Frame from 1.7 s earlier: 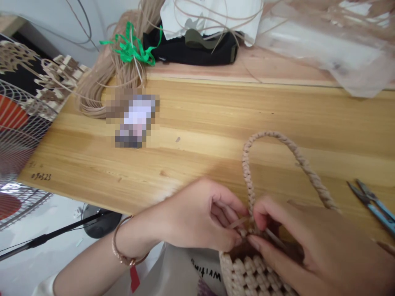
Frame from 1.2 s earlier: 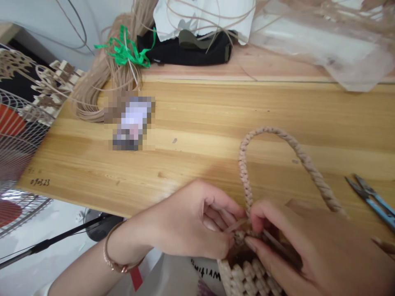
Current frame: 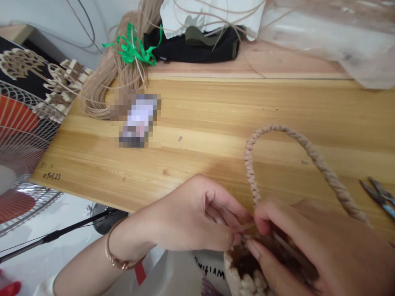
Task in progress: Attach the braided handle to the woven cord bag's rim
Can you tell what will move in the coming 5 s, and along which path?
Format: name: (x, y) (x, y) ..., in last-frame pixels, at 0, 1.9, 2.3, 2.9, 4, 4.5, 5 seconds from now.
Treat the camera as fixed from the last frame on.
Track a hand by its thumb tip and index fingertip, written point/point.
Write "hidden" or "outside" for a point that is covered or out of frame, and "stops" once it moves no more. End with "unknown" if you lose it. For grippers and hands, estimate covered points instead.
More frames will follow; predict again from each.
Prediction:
woven tan cord bag: (248, 273) (256, 271) (256, 271) (261, 275) (264, 276) (262, 276) (257, 280)
braided tan handle: (285, 130) (271, 145) (272, 144) (283, 142) (296, 142) (299, 142) (292, 144)
left hand: (245, 245)/(262, 234) (229, 231)/(247, 246) (230, 228)/(230, 250) (241, 230)/(243, 226) (242, 236)/(237, 244) (243, 238)/(245, 246) (246, 242)/(246, 251)
right hand: (265, 235)/(272, 245) (258, 222)/(256, 234) unknown

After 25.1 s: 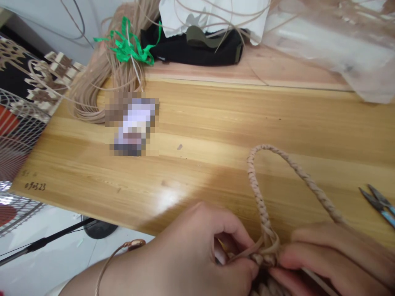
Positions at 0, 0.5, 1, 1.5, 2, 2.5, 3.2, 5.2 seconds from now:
woven tan cord bag: (270, 284) (265, 286) (265, 279) (267, 276) (265, 275) (267, 275) (269, 276) (280, 272)
braided tan handle: (278, 151) (277, 153) (285, 155) (290, 154) (290, 155) (291, 157) (291, 158) hidden
left hand: (254, 264)/(258, 275) (247, 261)/(250, 263) (241, 247)/(231, 223) (244, 288)/(239, 224) (239, 288)/(238, 221) (244, 292)/(245, 221) outside/(270, 222) (266, 279)/(270, 215)

